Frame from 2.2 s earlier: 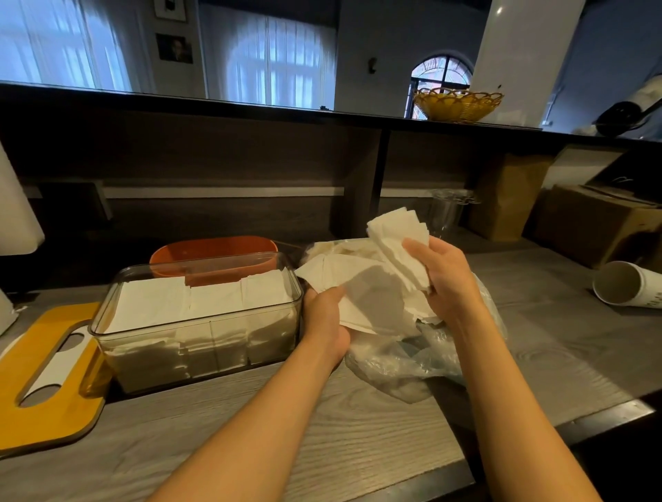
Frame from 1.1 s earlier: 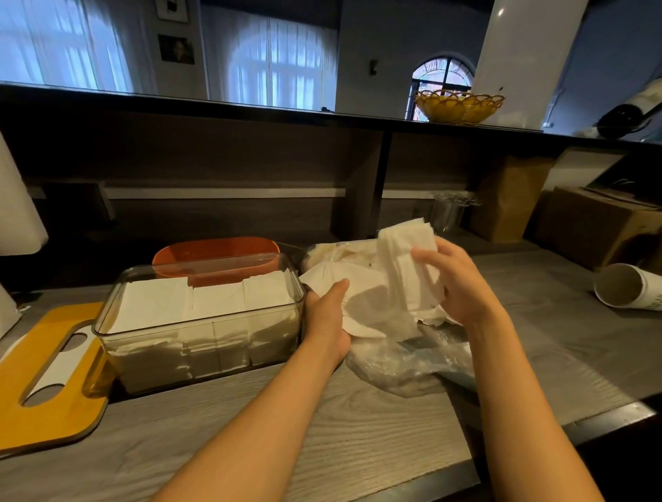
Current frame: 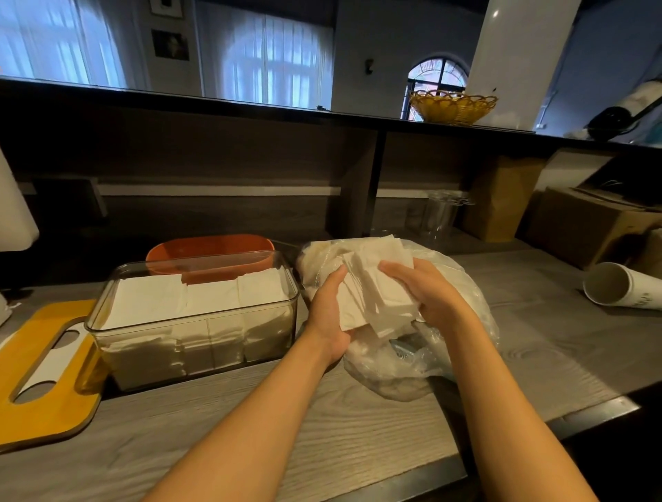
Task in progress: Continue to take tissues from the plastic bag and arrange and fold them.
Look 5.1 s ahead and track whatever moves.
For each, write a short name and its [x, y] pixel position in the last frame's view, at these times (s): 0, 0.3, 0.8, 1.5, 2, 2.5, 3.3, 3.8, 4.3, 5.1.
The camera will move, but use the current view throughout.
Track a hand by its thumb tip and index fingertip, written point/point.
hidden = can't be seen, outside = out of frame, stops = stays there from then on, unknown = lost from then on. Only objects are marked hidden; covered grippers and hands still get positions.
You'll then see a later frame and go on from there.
stack of white tissues: [372, 285] [373, 287] [362, 278] [359, 285] [370, 289] [357, 287] [362, 279] [369, 287] stops
left hand: [349, 269]/[366, 268] [378, 287]/[373, 273] [360, 283]/[354, 272] [354, 276]/[351, 275] [360, 276]/[358, 272] [351, 278]/[354, 274] [354, 270]/[349, 269] [328, 266]/[360, 268] [373, 287]/[365, 259] [336, 266]/[365, 267]
right hand: [378, 262]/[377, 264] [368, 259]/[369, 263] [389, 259]/[399, 269] [446, 221]/[442, 212] [386, 246]/[384, 246] [419, 236]/[409, 236] [384, 249]/[378, 256] [382, 244]/[388, 219] [408, 231]/[402, 233] [387, 244]/[379, 253]

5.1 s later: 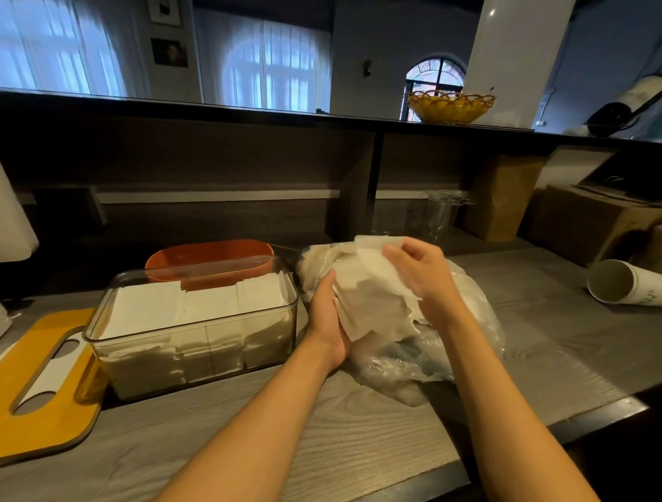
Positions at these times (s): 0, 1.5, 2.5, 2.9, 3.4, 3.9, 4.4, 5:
stack of white tissues: [372, 292] [389, 267] [375, 277] [372, 276] [387, 267] [357, 272] [359, 270] [370, 312]
left hand: [335, 270]/[364, 270] [374, 284]/[372, 272] [376, 285]/[367, 269] [371, 287]/[363, 265] [335, 278]/[342, 272] [328, 262]/[348, 255] [370, 274]/[345, 252] [368, 308]/[345, 273]
right hand: [386, 246]/[378, 256] [412, 243]/[406, 240] [382, 253]/[373, 252] [371, 256]/[365, 266] [407, 243]/[411, 237] [365, 259]/[358, 261] [365, 262]/[373, 255] [401, 302]/[413, 273]

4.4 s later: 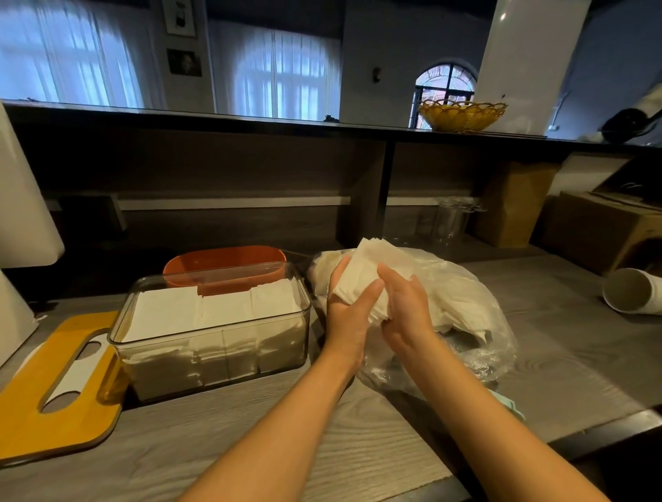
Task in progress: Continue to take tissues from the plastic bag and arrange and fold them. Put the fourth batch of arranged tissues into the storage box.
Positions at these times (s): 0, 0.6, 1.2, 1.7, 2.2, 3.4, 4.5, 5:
stack of white tissues: [370, 276] [383, 321] [252, 406] [239, 408] [233, 424] [236, 441] [196, 448] [218, 441]
left hand: [382, 281]/[357, 259] [381, 315]/[358, 279] [239, 397]/[232, 349] [205, 360]/[208, 348] [193, 366]/[205, 361] [201, 375]/[215, 364] [190, 453]/[207, 409] [219, 407]/[235, 401]
right hand: [377, 268]/[384, 262] [413, 310]/[425, 281] [285, 392]/[285, 352] [263, 349]/[290, 336] [269, 364]/[262, 360] [269, 369]/[267, 361] [214, 429]/[228, 362] [235, 374]/[266, 338]

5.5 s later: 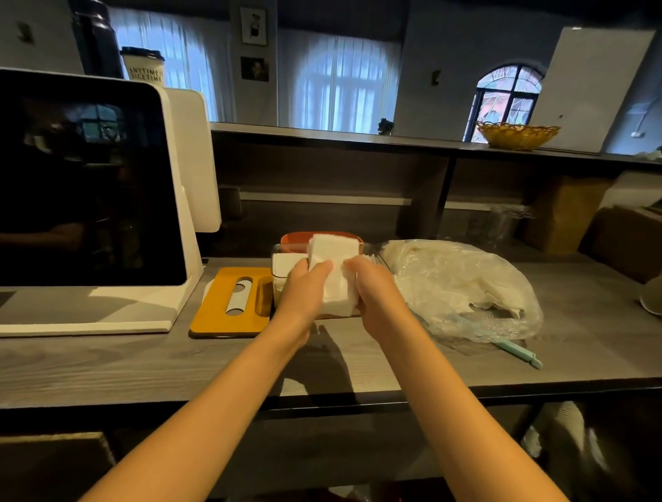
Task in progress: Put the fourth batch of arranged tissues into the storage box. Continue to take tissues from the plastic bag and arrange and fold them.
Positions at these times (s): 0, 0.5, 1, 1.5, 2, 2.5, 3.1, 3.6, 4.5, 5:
stack of white tissues: [334, 273] [314, 236] [289, 257] stops
loose bunch of white tissues: hidden hidden hidden hidden hidden hidden hidden hidden [444, 275] [404, 266]
left hand: [325, 258]/[322, 251] [267, 210]/[265, 221] [261, 224]/[266, 235] [280, 203]/[282, 223] [291, 209]/[285, 228] [356, 196]/[371, 200] [451, 280]/[447, 272] [411, 269]/[414, 275] [405, 255]/[402, 265] [362, 257]/[398, 261]
right hand: [343, 263]/[345, 267] [326, 240]/[326, 242] [296, 252]/[307, 252] [311, 213]/[305, 234] [301, 219]/[302, 245] [400, 198]/[373, 208] [492, 268]/[473, 296] [439, 264]/[441, 287] [443, 251]/[447, 266] [418, 232]/[414, 239]

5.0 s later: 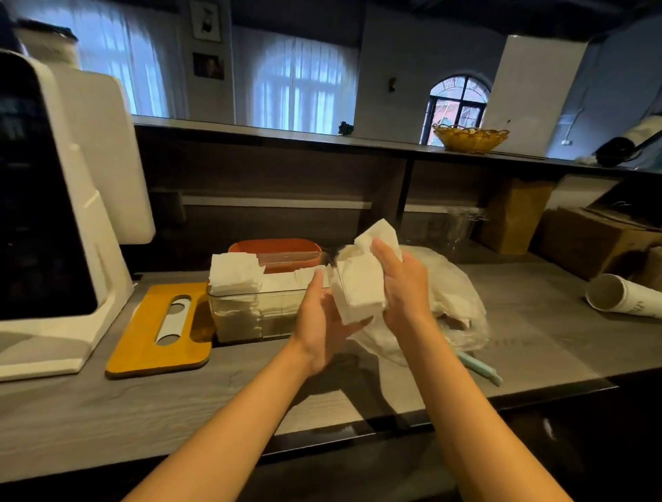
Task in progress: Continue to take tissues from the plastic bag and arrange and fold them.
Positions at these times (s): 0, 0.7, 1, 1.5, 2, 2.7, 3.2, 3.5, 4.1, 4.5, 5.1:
loose bunch of white tissues: [362, 277] [257, 335] [260, 340] [260, 341] [265, 347] [255, 350] [261, 346] [265, 346] [261, 351] [263, 351] [269, 346]
left hand: [316, 270]/[355, 271] [246, 339]/[251, 323] [244, 332]/[248, 320] [249, 337]/[248, 316] [237, 329]/[254, 324] [245, 335]/[256, 321] [246, 324]/[265, 318] [237, 326]/[260, 321] [248, 329]/[270, 321] [262, 348]/[272, 329] [238, 328]/[264, 320]
right hand: [376, 239]/[372, 247] [271, 310]/[264, 308] [280, 319]/[270, 314] [295, 312]/[285, 335] [266, 298]/[261, 305] [259, 337]/[256, 323] [278, 323]/[275, 317] [297, 309]/[294, 303] [281, 325]/[269, 325] [271, 328]/[271, 313] [302, 308]/[294, 315]

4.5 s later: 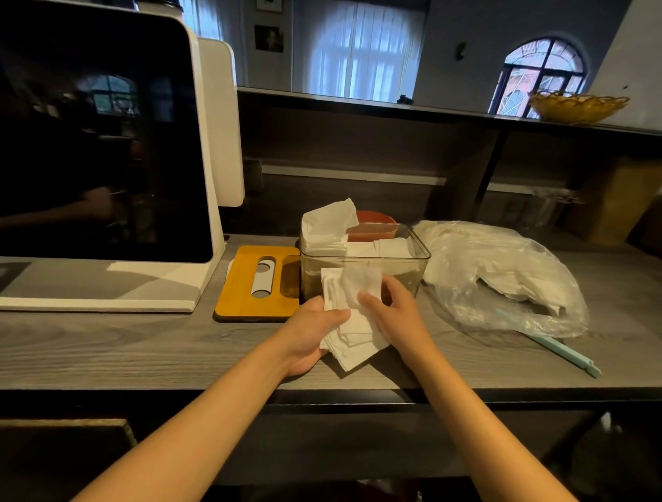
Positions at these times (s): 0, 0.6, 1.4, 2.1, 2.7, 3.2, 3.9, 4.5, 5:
loose bunch of white tissues: [351, 314] [356, 309] [352, 313] [354, 321] [365, 305] [363, 306] [360, 308] [352, 314] [353, 320]
left hand: [351, 310]/[358, 294] [328, 290]/[351, 285] [347, 302]/[354, 293] [339, 305]/[351, 293] [336, 288]/[349, 285] [360, 318]/[356, 293] [350, 300]/[353, 288] [320, 276]/[352, 278] [335, 294]/[352, 289]
right hand: [358, 293]/[358, 279] [390, 277]/[382, 283] [364, 290]/[364, 299] [375, 312]/[367, 304] [402, 284]/[398, 270] [394, 282]/[391, 268] [372, 302]/[367, 294] [354, 302]/[352, 287] [352, 315]/[370, 276]

